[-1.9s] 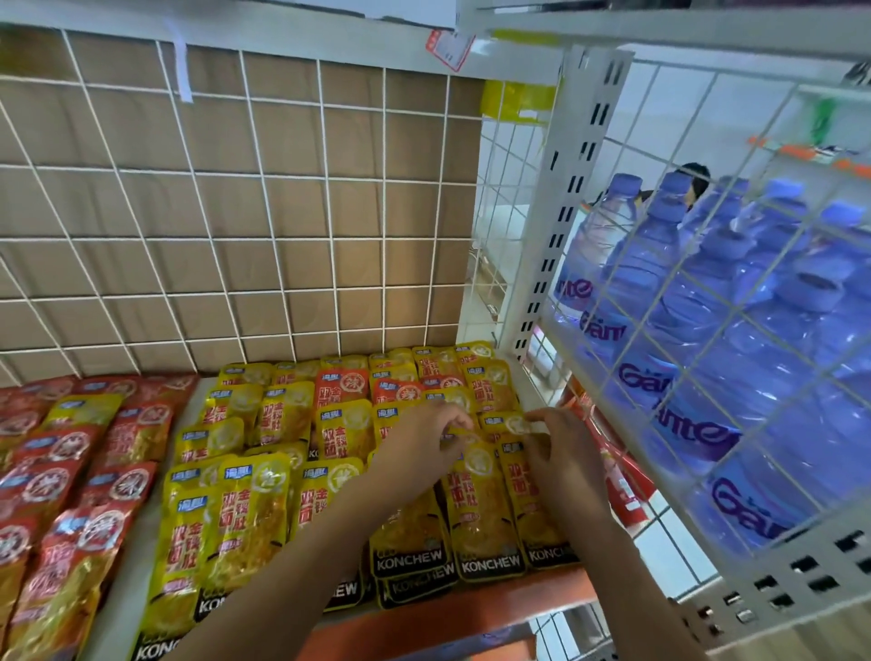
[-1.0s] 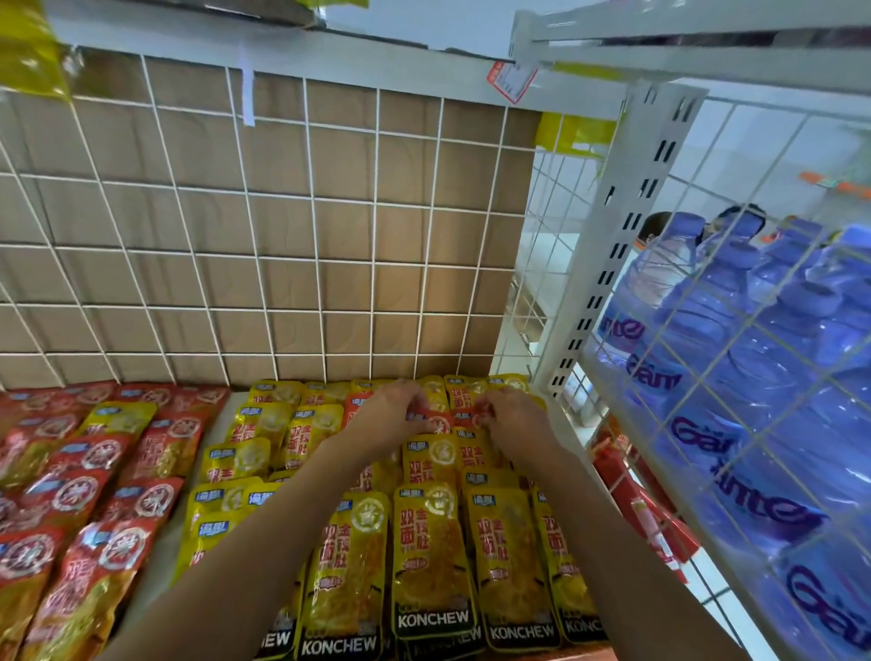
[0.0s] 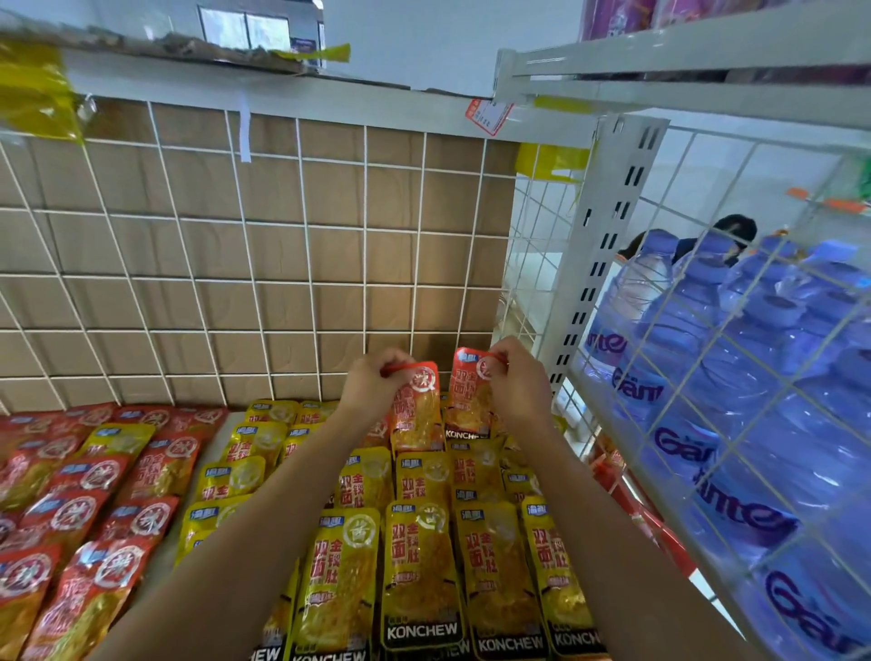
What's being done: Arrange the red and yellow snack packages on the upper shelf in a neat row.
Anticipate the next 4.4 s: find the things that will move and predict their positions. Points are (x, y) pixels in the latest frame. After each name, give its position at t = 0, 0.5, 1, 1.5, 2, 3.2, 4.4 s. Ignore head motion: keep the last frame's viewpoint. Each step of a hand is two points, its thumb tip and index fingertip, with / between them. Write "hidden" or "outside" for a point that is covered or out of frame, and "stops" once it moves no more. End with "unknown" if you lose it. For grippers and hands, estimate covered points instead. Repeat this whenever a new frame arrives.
red KONCHEW snack packet: (416, 406) (391, 400) (268, 547) outside outside outside outside
red KONCHEW snack packet: (470, 395) (485, 395) (495, 510) (412, 556) (185, 565) outside outside
left hand: (411, 368)/(417, 364) (382, 339)/(388, 338) (263, 457)/(268, 457) (40, 545)/(46, 549) outside outside (97, 452)/(118, 416)
right hand: (493, 354)/(488, 358) (510, 339)/(508, 341) (501, 437)/(501, 442) (421, 469)/(412, 474) (241, 476)/(213, 478) (48, 530)/(30, 534) (106, 553)/(152, 516)

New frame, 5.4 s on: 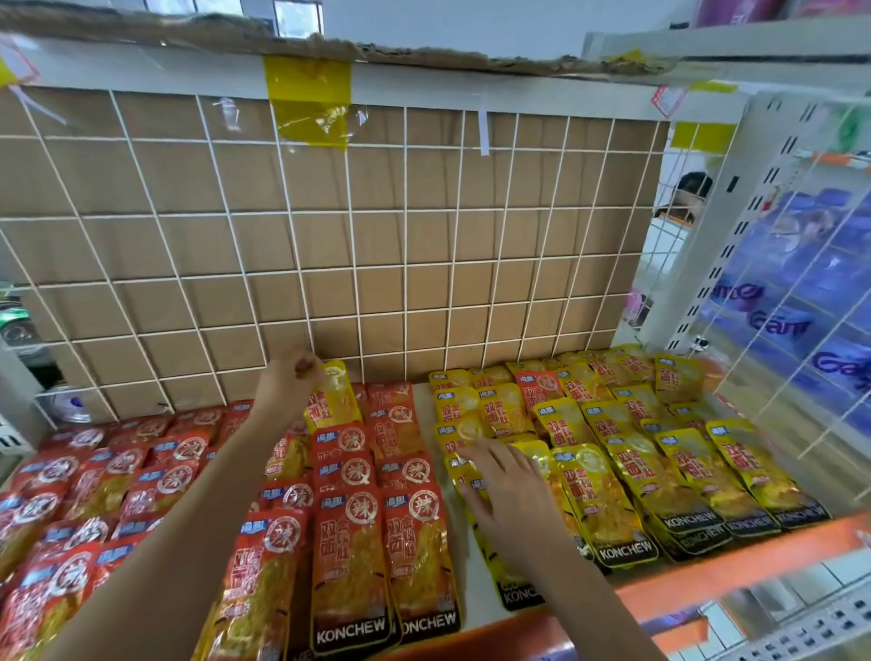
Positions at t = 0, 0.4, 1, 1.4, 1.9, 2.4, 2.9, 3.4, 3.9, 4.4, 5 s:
yellow KONCHEW snack packet: (331, 398) (339, 364) (481, 412) (550, 477) (559, 506) stops
red KONCHEW snack packet: (539, 388) (539, 388) (539, 388) (539, 388) (539, 388) (539, 388) (539, 388) (545, 377) (585, 326) (618, 393) (509, 461)
left hand: (320, 371)/(322, 368) (308, 328)/(311, 325) (463, 362)/(469, 359) (546, 416)/(552, 409) (567, 436)/(569, 424) (615, 473)/(580, 426) (621, 474)/(587, 426) (623, 474)/(587, 429) (610, 468)/(587, 434) (549, 475)/(542, 446) (353, 547)/(347, 510)
right hand: (462, 480)/(456, 461) (496, 484)/(492, 456) (592, 465)/(578, 441) (616, 457)/(608, 427) (639, 458)/(606, 432) (600, 411)/(592, 375) (542, 389)/(543, 368) (551, 356)/(559, 359) (605, 295)/(614, 299) (633, 354)/(646, 356) (518, 404)/(534, 404)

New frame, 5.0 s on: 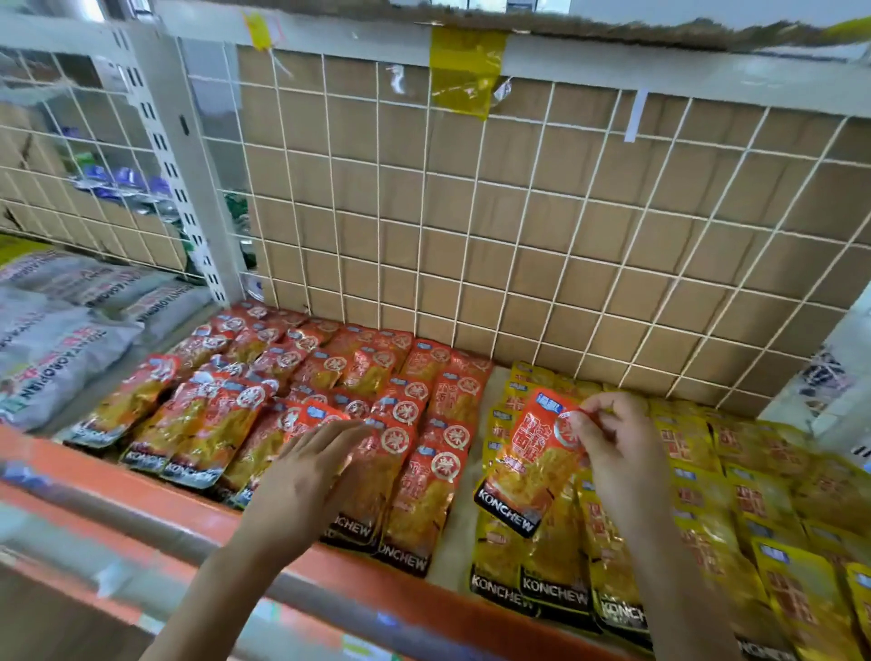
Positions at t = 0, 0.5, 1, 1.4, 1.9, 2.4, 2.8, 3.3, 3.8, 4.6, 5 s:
red KONCHEW snack packet: (531, 461) (330, 434) (278, 438) (229, 435) stops
left hand: (364, 458)/(375, 431) (271, 410)/(296, 388) (267, 408)/(252, 408) (268, 422)/(263, 400) (246, 408)/(257, 393) (161, 375)/(159, 350) (179, 330)/(197, 300) (226, 328)/(244, 308) (238, 332)/(251, 306) (194, 341)/(208, 316) (190, 340)/(209, 319)
right hand: (569, 413)/(579, 418) (358, 381)/(354, 383) (311, 386)/(308, 381) (348, 410)/(348, 388) (350, 421)/(356, 393) (316, 392)/(333, 360) (266, 342)/(289, 317) (245, 328)/(276, 307) (243, 331)/(276, 314) (234, 321)/(252, 309) (248, 311)/(255, 316)

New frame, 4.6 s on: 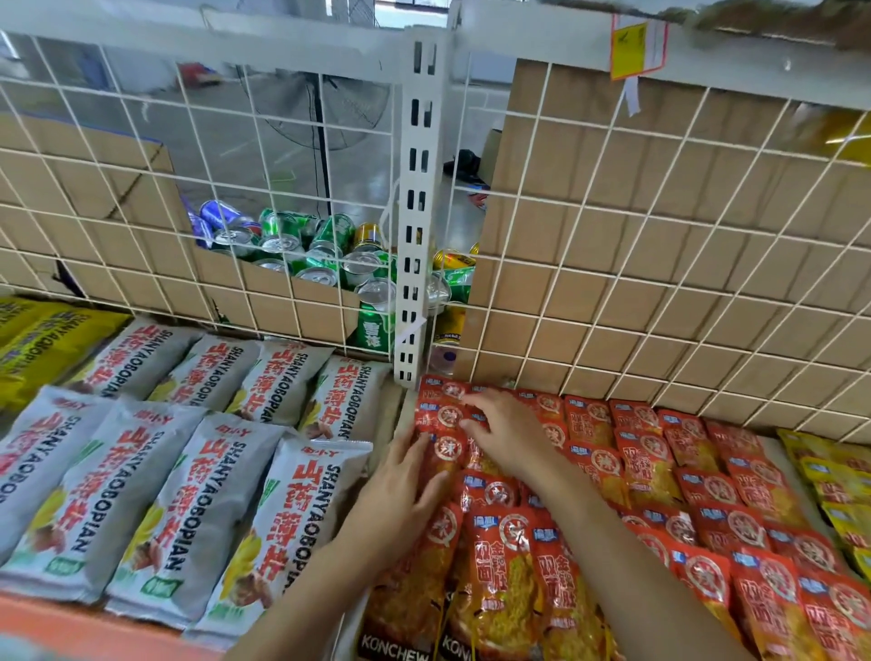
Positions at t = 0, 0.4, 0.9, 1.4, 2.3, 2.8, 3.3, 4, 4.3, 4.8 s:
red KONCHEW snack packet: (444, 454) (444, 454) (444, 454) (444, 454) (444, 454) (444, 454) (444, 454) (432, 469) (431, 476) (428, 479)
left hand: (450, 462)/(431, 416) (448, 462)/(437, 420) (447, 463)/(436, 421) (445, 462)/(430, 421) (457, 524)/(420, 452) (456, 524)/(420, 455) (446, 552)/(415, 477) (436, 545)/(416, 478) (435, 541)/(406, 464) (438, 542)/(403, 463)
right hand: (457, 416)/(458, 391) (456, 396)/(456, 398) (456, 393)/(455, 397) (455, 396)/(454, 400) (458, 427)/(461, 433) (456, 427)/(459, 433) (442, 495)/(433, 490) (449, 459)/(451, 462) (440, 467)/(442, 464) (439, 465)/(441, 465)

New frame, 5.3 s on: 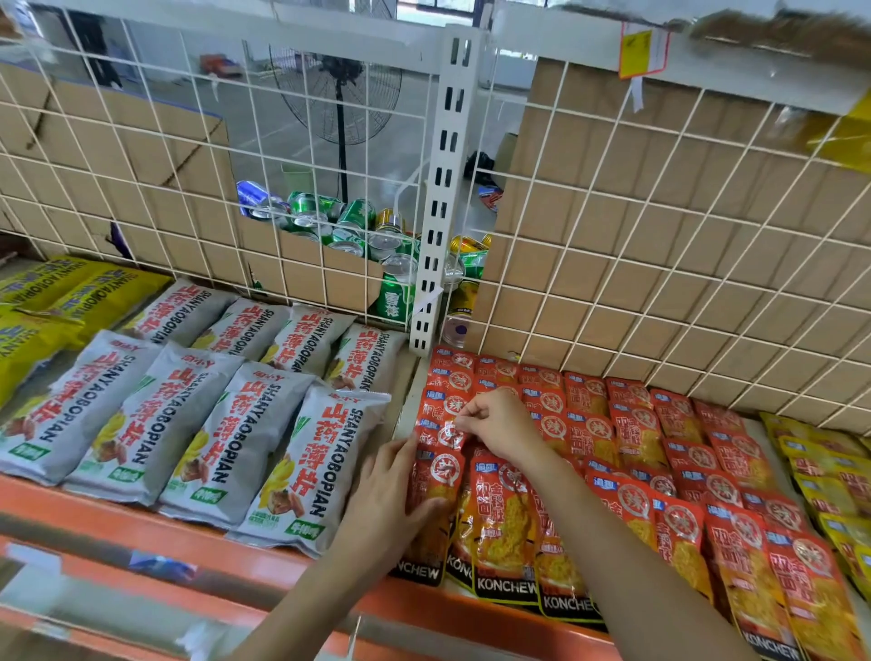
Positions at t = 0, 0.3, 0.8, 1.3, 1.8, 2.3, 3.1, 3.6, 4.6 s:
left hand: (451, 484)/(418, 414) (451, 485)/(419, 414) (451, 488)/(417, 418) (463, 451)/(424, 390) (467, 447)/(432, 391) (467, 449)/(432, 393) (469, 452)/(431, 394) (467, 453)/(418, 380) (493, 432)/(486, 391)
right hand: (453, 418)/(455, 420) (454, 413)/(457, 415) (453, 411)/(455, 410) (454, 393)/(459, 381) (452, 393)/(458, 388) (454, 389)/(458, 389) (453, 391)/(457, 388) (469, 376)/(468, 376) (535, 437)/(537, 409)

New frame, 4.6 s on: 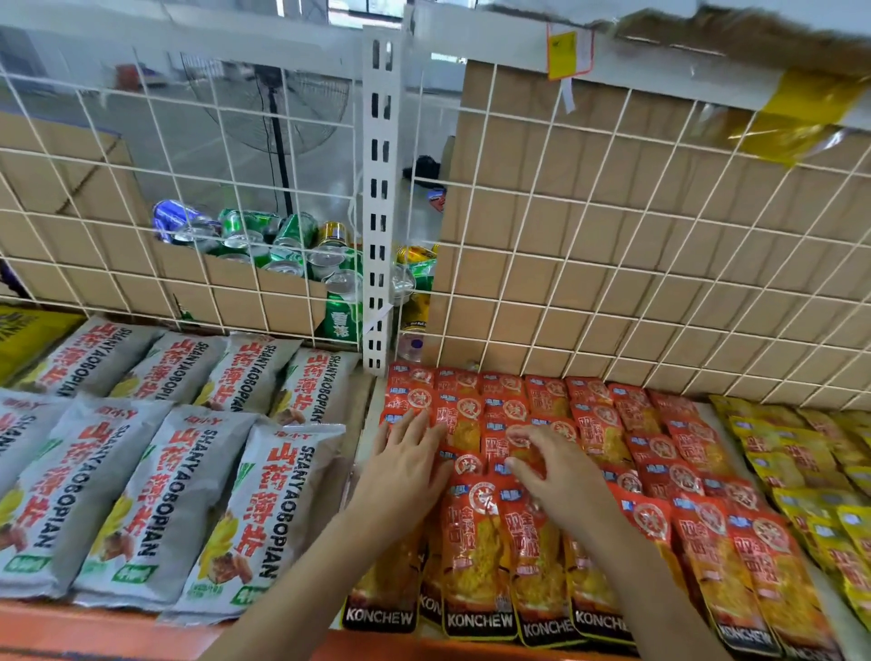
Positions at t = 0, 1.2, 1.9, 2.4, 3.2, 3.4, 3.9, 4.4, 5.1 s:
red KONCHEW snack packet: (536, 564) (536, 564) (536, 564) (536, 564) (536, 564) (536, 564) (536, 564) (520, 565) (518, 543)
left hand: (458, 451)/(447, 408) (445, 391)/(442, 384) (451, 386)/(450, 387) (451, 386)/(451, 384) (443, 380)/(450, 369) (451, 397)/(457, 388) (434, 423)/(443, 417) (443, 435)/(452, 430) (473, 468)/(472, 458)
right hand: (500, 452)/(500, 421) (464, 436)/(477, 438) (465, 405)/(472, 411) (461, 406)/(471, 414) (466, 400)/(475, 402) (483, 420)/(486, 421) (476, 466)/(481, 471) (488, 480)/(486, 477) (517, 469)/(523, 480)

